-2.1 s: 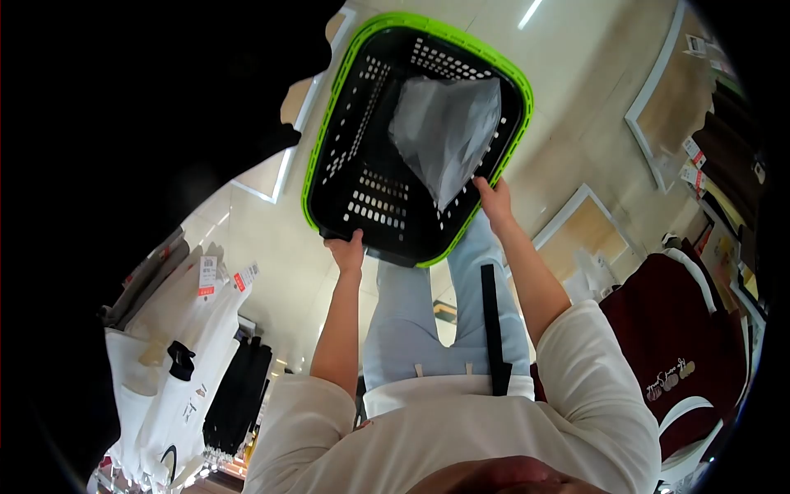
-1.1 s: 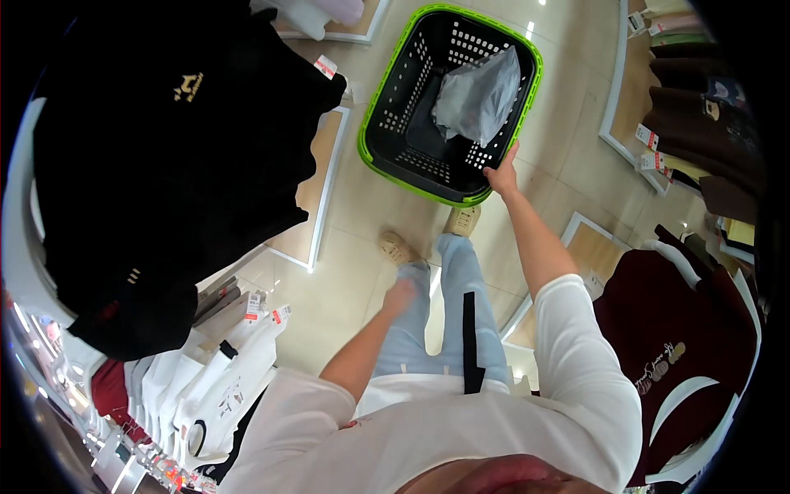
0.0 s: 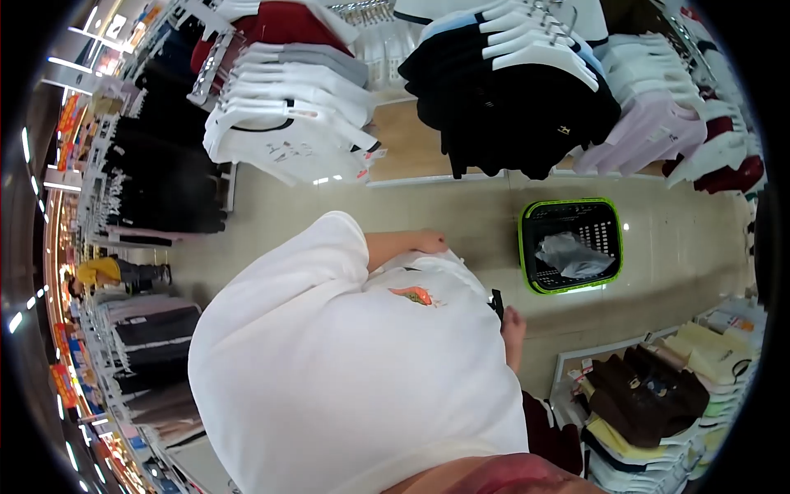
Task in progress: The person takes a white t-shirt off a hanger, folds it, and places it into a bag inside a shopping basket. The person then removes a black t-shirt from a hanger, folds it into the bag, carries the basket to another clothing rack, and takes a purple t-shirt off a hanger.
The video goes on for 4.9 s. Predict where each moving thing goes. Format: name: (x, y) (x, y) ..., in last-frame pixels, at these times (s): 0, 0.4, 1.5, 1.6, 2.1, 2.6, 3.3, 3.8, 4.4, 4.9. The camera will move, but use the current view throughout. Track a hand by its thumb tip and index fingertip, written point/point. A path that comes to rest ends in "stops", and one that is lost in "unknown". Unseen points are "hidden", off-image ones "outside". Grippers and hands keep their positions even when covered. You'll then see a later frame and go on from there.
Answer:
black t-shirt with small gold logo: (531, 121) (531, 121) (531, 121) (531, 121) (531, 121) (531, 121) (524, 125) (527, 129) (502, 156) (516, 142)
left hand: (444, 249)/(441, 245) (416, 243)/(410, 244) (452, 80)/(446, 64) (456, 83)/(452, 67) (465, 101)/(461, 78) (476, 87)/(472, 73) (476, 75)/(478, 62) (476, 140)/(478, 125) (485, 163)/(481, 166) (492, 130)/(512, 140)
right hand: (503, 312)/(508, 305) outside (586, 147)/(596, 137) (589, 124)/(604, 108) (591, 99)/(605, 81) (589, 99)/(596, 95) (589, 114)/(602, 114) (601, 145)/(604, 134) (527, 188)/(533, 183) (570, 166)/(556, 160)

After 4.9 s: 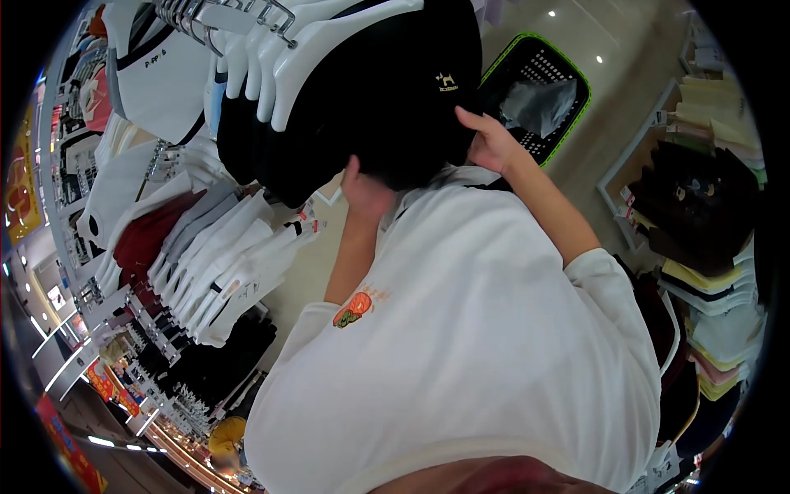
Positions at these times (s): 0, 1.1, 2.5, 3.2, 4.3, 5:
black t-shirt with small gold logo: (389, 105) (387, 117) (397, 89) (388, 94) (397, 90) (408, 92)
left hand: (353, 154)/(380, 129) (425, 174)/(423, 171) (393, 127)/(415, 129) (411, 142)/(422, 137) (409, 132)/(428, 127) (344, 116)/(374, 99)
right hand: (457, 109)/(438, 106) (442, 160)/(444, 141) (454, 157)/(453, 143) (448, 172)/(451, 163) (458, 123)/(446, 108) (487, 113)/(468, 101)

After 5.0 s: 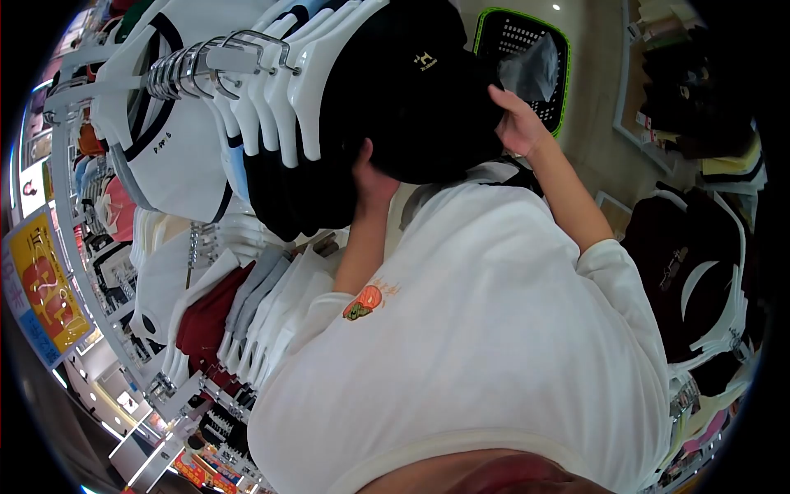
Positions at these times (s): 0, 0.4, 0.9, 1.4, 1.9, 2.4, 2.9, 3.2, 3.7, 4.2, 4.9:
black t-shirt with small gold logo: (413, 99) (409, 112) (398, 121) (400, 117) (392, 113) (387, 108) (390, 109) (386, 120) (389, 135) (400, 143) (385, 128)
left hand: (365, 142)/(386, 118) (368, 136)/(392, 122) (383, 142)/(391, 127) (434, 186)/(428, 160) (396, 144)/(412, 143) (392, 133)/(413, 120) (412, 123)/(428, 107) (426, 140)/(440, 125) (413, 180)/(420, 165) (377, 229)/(339, 249) (286, 206)/(273, 197)
right hand: (493, 88)/(471, 85) (448, 112)/(438, 100) (436, 110)/(420, 109) (432, 173)/(431, 146) (438, 190)/(437, 175) (432, 198)/(427, 171) (457, 169)/(460, 156) (480, 166)/(484, 152) (493, 150)/(491, 133) (444, 23)/outside (400, 43)/(398, 36)

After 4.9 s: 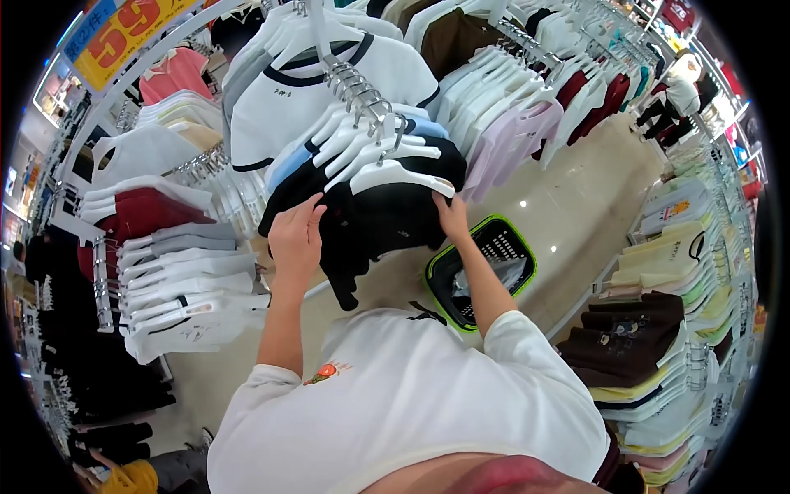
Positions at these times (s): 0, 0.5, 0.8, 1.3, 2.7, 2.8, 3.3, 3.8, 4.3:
black t-shirt with small gold logo: (383, 228) (371, 267) (415, 296) (408, 331) (344, 408) (340, 411) (354, 417) (378, 417) (424, 389)
left hand: (319, 206)/(317, 195) (310, 275)/(309, 276) (391, 315)/(401, 299) (400, 337)/(407, 319) (264, 395)/(258, 395) (262, 397)/(258, 398) (281, 403)/(288, 398) (301, 388)/(317, 388) (350, 334)/(374, 333)
right hand: (435, 191)/(437, 187) (429, 245)/(436, 247) (432, 257)/(435, 250) (422, 344)/(430, 320) (390, 466)/(392, 459) (384, 467)/(384, 461) (405, 472)/(410, 470) (433, 483)/(436, 474) (491, 460)/(497, 453)

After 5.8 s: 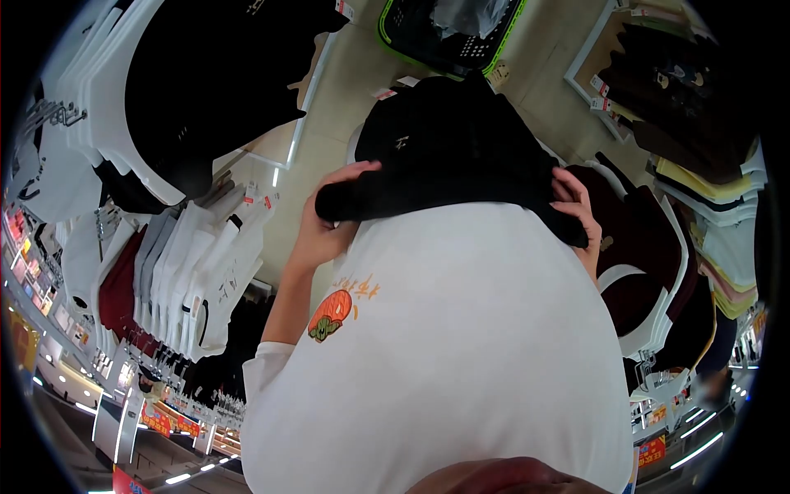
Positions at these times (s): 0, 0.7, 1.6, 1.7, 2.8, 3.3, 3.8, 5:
black t-shirt with small gold logo: (451, 154) (413, 153) (296, 235) (313, 186) (414, 35) (422, 55) (444, 63) (388, 299)
left hand: (361, 210)/(368, 171) (309, 163)/(315, 160) (257, 128)/(271, 95) (292, 109)/(309, 68) (410, 135)/(406, 116) (408, 142)/(377, 130) (424, 157)/(336, 36) (337, 234)/(395, 225)
right hand: (544, 224)/(549, 206) (519, 192)/(515, 187) (343, 187)/(298, 193) (361, 154)/(312, 158) (418, 32)/(409, 31) (473, 38)/(461, 23) (533, 83)/(494, 50) (432, 346)/(406, 317)

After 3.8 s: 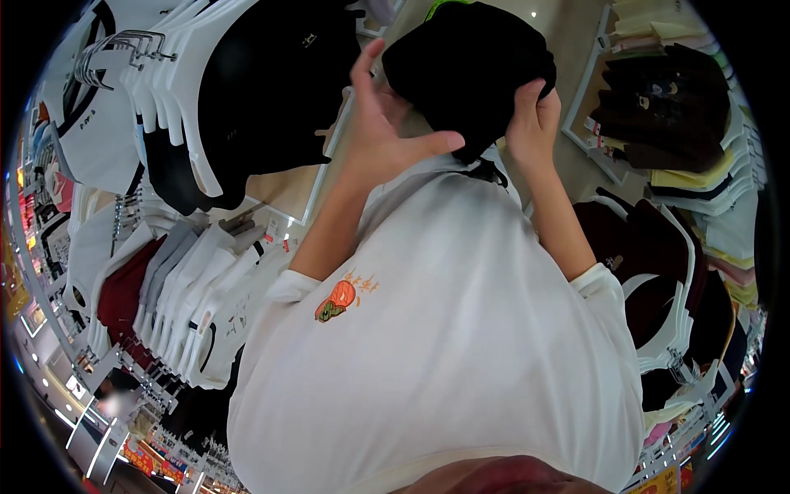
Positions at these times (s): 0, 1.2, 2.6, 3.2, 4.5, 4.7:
black t-shirt with small gold logo: (469, 74) (432, 269) (463, 297) (462, 201) (443, 149) (446, 141)
left hand: (459, 140)/(397, 48) (389, 196)/(436, 201) (494, 207)/(506, 204) (457, 216)/(461, 212) (438, 161)/(443, 145) (424, 164)/(448, 152)
right hand: (530, 78)/(502, 66) (478, 315)/(450, 286) (531, 312)/(495, 293) (466, 182)/(474, 167) (477, 157)/(493, 138) (490, 161)/(501, 154)

